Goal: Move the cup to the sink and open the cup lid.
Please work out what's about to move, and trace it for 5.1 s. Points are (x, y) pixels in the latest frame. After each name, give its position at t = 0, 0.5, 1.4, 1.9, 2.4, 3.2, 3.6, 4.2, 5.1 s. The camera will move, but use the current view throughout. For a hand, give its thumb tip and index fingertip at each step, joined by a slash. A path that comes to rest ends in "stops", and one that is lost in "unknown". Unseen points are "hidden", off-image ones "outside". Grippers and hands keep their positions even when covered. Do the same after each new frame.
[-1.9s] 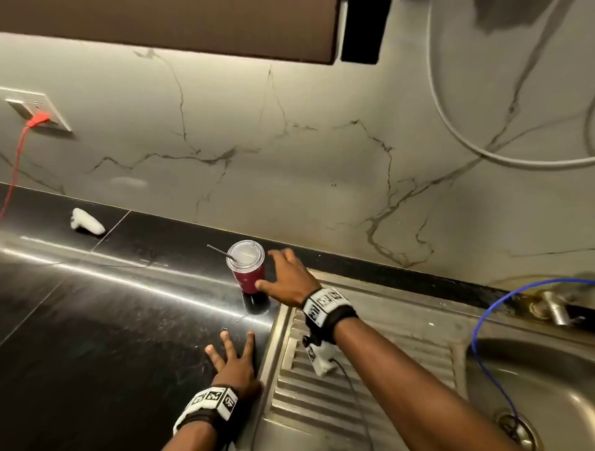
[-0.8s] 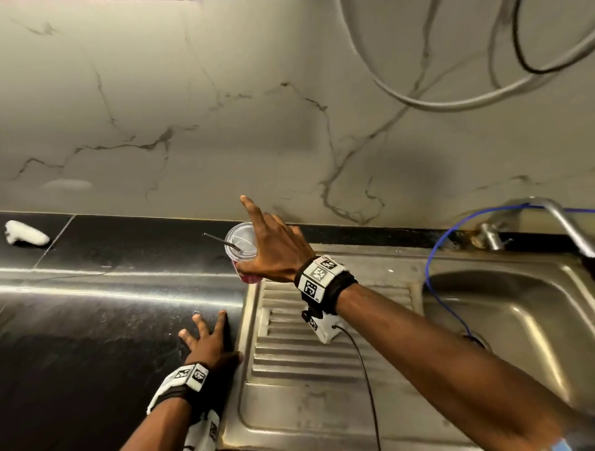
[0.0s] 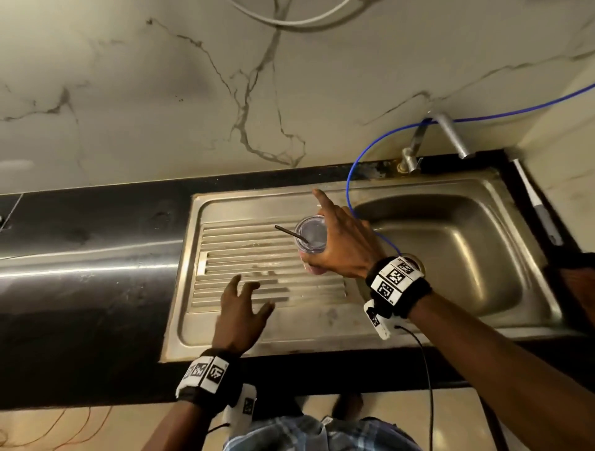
clear plastic lid: (312, 233) (313, 240) (320, 245) stops
bent metal straw: (291, 233) (294, 241) (299, 247) (299, 244) (298, 244) (298, 244) (298, 243) (300, 232) (296, 232)
left hand: (271, 305)/(258, 287) (277, 288)/(271, 274) (333, 273)/(318, 235) (335, 267)/(312, 239) (333, 267)/(312, 238) (332, 264)/(312, 238) (331, 264)/(312, 237) (333, 265)/(310, 240) (326, 264)/(311, 232)
right hand: (301, 256)/(320, 188) (302, 261)/(322, 199) (312, 264)/(325, 226) (315, 265)/(324, 226) (312, 260)/(316, 221) (307, 257)/(318, 222) (307, 258)/(319, 223) (303, 255)/(322, 224) (305, 247)/(308, 233)

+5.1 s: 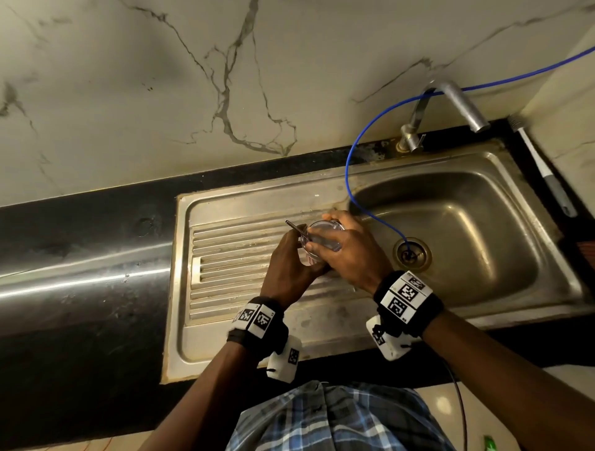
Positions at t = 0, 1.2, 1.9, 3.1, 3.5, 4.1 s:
clear plastic lid: (322, 239) (317, 209) (235, 307) (169, 312) (219, 301) (231, 295)
bent metal straw: (297, 230) (300, 202) (239, 244) (206, 270) stops
left hand: (333, 261)/(313, 228) (333, 229)/(311, 195) (255, 325)/(229, 288) (165, 311)/(182, 311) (194, 287)/(229, 310) (192, 300)/(210, 313)
right hand: (309, 245)/(311, 230) (302, 206)/(301, 196) (247, 222)/(241, 227) (198, 266)/(196, 275) (231, 298)/(234, 283) (238, 292)/(247, 293)

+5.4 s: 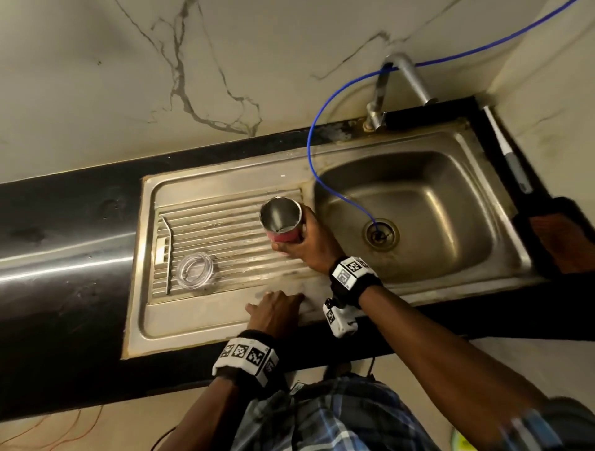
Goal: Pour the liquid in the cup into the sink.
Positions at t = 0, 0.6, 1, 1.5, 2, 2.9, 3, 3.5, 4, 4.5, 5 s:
pink steel tumbler cup: (283, 222) (392, 220) (403, 226) (410, 225) (409, 224) (409, 221) (408, 219) (409, 218) stops
left hand: (296, 313)/(302, 298) (310, 317)/(306, 295) stops
right hand: (271, 249)/(287, 208) (380, 243)/(400, 205) (394, 252)/(414, 209) (401, 252)/(421, 207) (401, 252)/(420, 206) (403, 250)/(421, 202) (402, 250)/(421, 201) (403, 247)/(420, 198) (405, 245)/(421, 194) stops

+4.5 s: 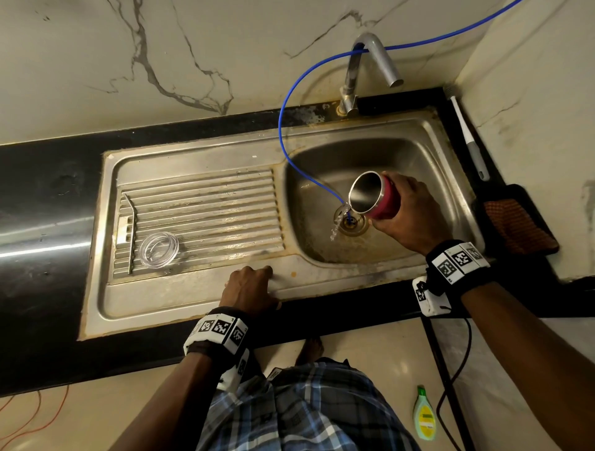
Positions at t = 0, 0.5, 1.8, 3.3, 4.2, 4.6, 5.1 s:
pink steel tumbler cup: (376, 196) (376, 195) (379, 192) (378, 187) (379, 185) (380, 184) (385, 180)
right hand: (369, 223)/(387, 174) (369, 223)/(385, 173) (372, 219)/(387, 169) (373, 216)/(384, 165) (378, 211)/(383, 161) (380, 212)/(380, 162) (385, 208)/(379, 159)

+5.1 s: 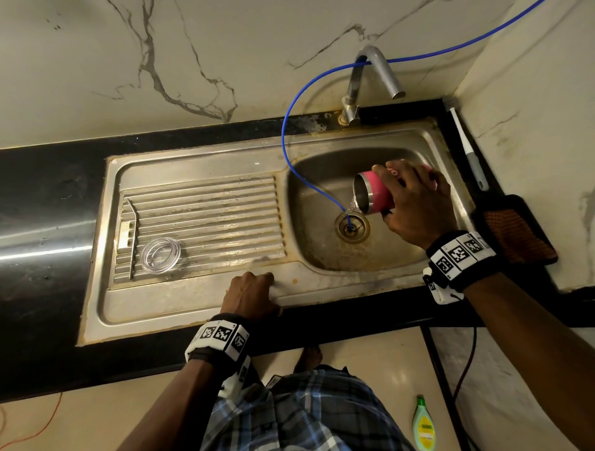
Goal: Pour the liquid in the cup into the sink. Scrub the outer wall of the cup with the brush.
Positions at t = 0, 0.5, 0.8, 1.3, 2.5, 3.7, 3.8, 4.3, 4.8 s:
pink steel tumbler cup: (387, 189) (393, 183) (394, 182) (387, 188) (346, 201) (322, 210) (311, 208) (248, 193) (221, 184)
white and grey bottle brush: (468, 147) (468, 147) (468, 147) (468, 147) (468, 147) (429, 188) (410, 217) (300, 202) (259, 197)
left hand: (278, 305)/(272, 280) (278, 304)/(272, 279) (277, 304)/(272, 279) (276, 302)/(273, 280) (366, 181)/(348, 177) (332, 189)/(321, 185) (319, 187)/(309, 183) (234, 165)/(256, 179) (196, 158)/(230, 166)
right hand: (387, 217)/(381, 168) (391, 207)/(379, 163) (393, 205)/(381, 161) (388, 212)/(371, 176) (401, 176)/(408, 174) (415, 209)/(414, 207) (392, 250)/(392, 242) (328, 249)/(321, 264) (289, 249)/(284, 227)

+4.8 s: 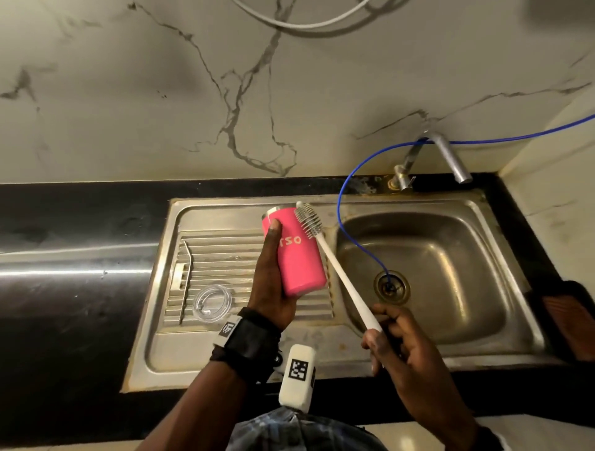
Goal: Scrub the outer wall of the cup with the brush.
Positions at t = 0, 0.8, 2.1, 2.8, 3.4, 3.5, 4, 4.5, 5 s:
pink steel tumbler cup: (295, 251) (312, 218) (325, 229) (301, 206) (308, 219) (308, 222) (306, 210) (295, 209) (290, 203)
white and grey bottle brush: (342, 277) (353, 241) (360, 231) (361, 255) (355, 256) (352, 257) (353, 261) (358, 269) (359, 267)
left hand: (279, 228)/(301, 232) (298, 189)/(305, 200) (314, 198)/(320, 210) (287, 177)/(299, 190) (301, 187)/(300, 206) (301, 190)/(302, 210) (294, 183)/(301, 199) (281, 179)/(289, 196) (279, 172)/(289, 189)
right hand: (371, 335)/(368, 313) (377, 301)/(375, 269) (379, 289)/(379, 255) (389, 312)/(385, 281) (373, 320)/(373, 286) (371, 316)/(370, 283) (380, 324)/(380, 292) (382, 327)/(383, 292) (383, 329)/(382, 295)

